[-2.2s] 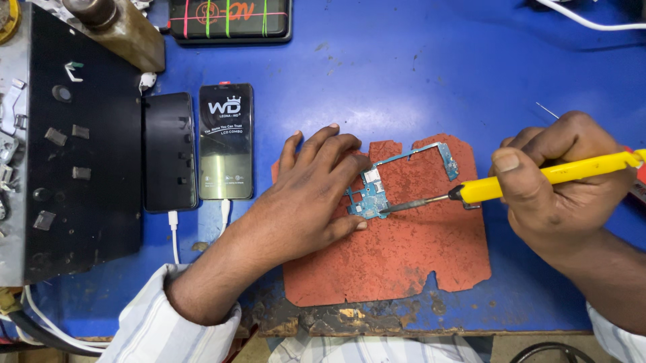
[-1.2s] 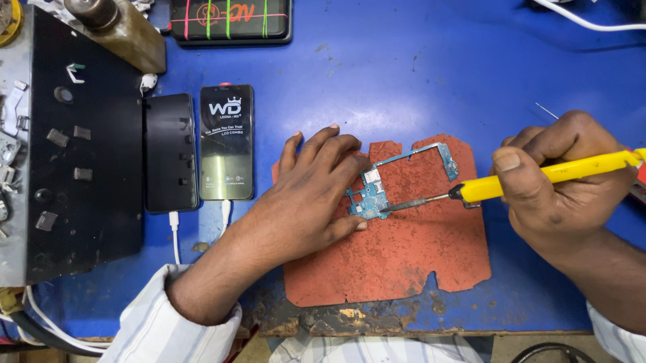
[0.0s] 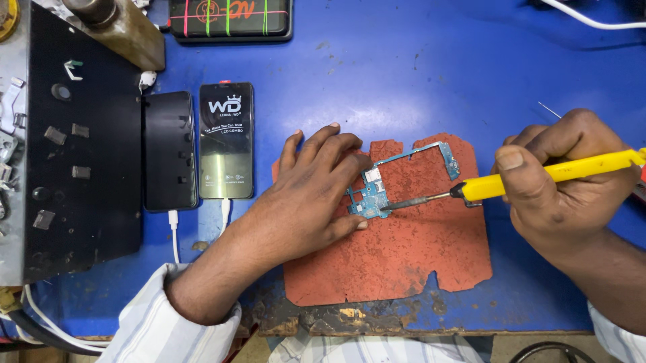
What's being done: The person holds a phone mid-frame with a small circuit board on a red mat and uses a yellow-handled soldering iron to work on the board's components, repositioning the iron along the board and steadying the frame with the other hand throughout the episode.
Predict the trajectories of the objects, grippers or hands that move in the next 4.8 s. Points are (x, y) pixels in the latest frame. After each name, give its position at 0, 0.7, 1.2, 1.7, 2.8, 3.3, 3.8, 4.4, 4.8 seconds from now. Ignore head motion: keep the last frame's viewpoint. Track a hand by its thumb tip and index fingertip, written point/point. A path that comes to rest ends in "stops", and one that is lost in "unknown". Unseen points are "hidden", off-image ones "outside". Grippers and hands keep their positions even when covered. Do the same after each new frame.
yellow-handled soldering iron: (524, 178) (522, 179) (522, 179) (520, 178) (527, 176) (521, 162) (513, 148) (521, 160) (526, 163)
left hand: (363, 229)/(367, 162) (364, 228)/(367, 160) (364, 229)/(366, 162) (363, 229)/(367, 162) (361, 229)/(365, 162) (325, 99)/(333, 82) unknown
right hand: (511, 146)/(539, 166) (506, 149)/(535, 168) (508, 148)/(537, 165) (504, 148)/(533, 164) (511, 143)/(542, 158) (495, 130)/(532, 151) (488, 123)/(525, 134) (494, 135)/(528, 145) (517, 134)/(543, 146)

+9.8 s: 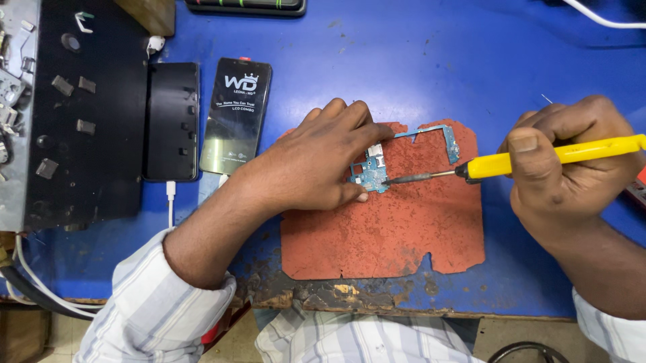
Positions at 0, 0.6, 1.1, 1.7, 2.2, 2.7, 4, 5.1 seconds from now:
left hand: (361, 201)/(393, 130) (357, 201)/(393, 128) (356, 199)/(392, 129) (358, 201)/(391, 129) (349, 199)/(392, 129) stops

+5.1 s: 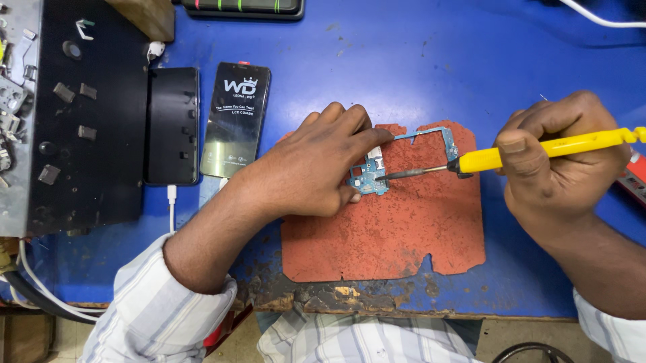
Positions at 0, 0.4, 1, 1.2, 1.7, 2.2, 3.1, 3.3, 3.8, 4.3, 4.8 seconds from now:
right hand: (512, 136)/(535, 144) (518, 129)/(542, 141) (519, 127)/(540, 142) (519, 128)/(541, 141) (521, 127)/(544, 142) (522, 127)/(543, 142) (522, 128)/(542, 141) (522, 129)/(543, 143) (520, 130)/(539, 147) stops

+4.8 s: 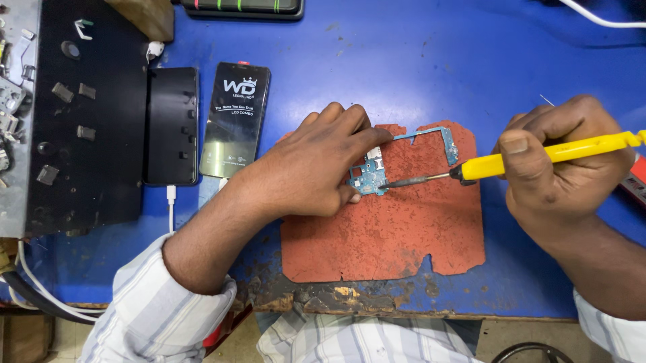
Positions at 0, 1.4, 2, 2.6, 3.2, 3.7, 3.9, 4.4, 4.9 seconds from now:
right hand: (517, 133)/(538, 149) (518, 133)/(537, 148) (525, 128)/(546, 140) (526, 129)/(546, 139) (522, 127)/(540, 144) stops

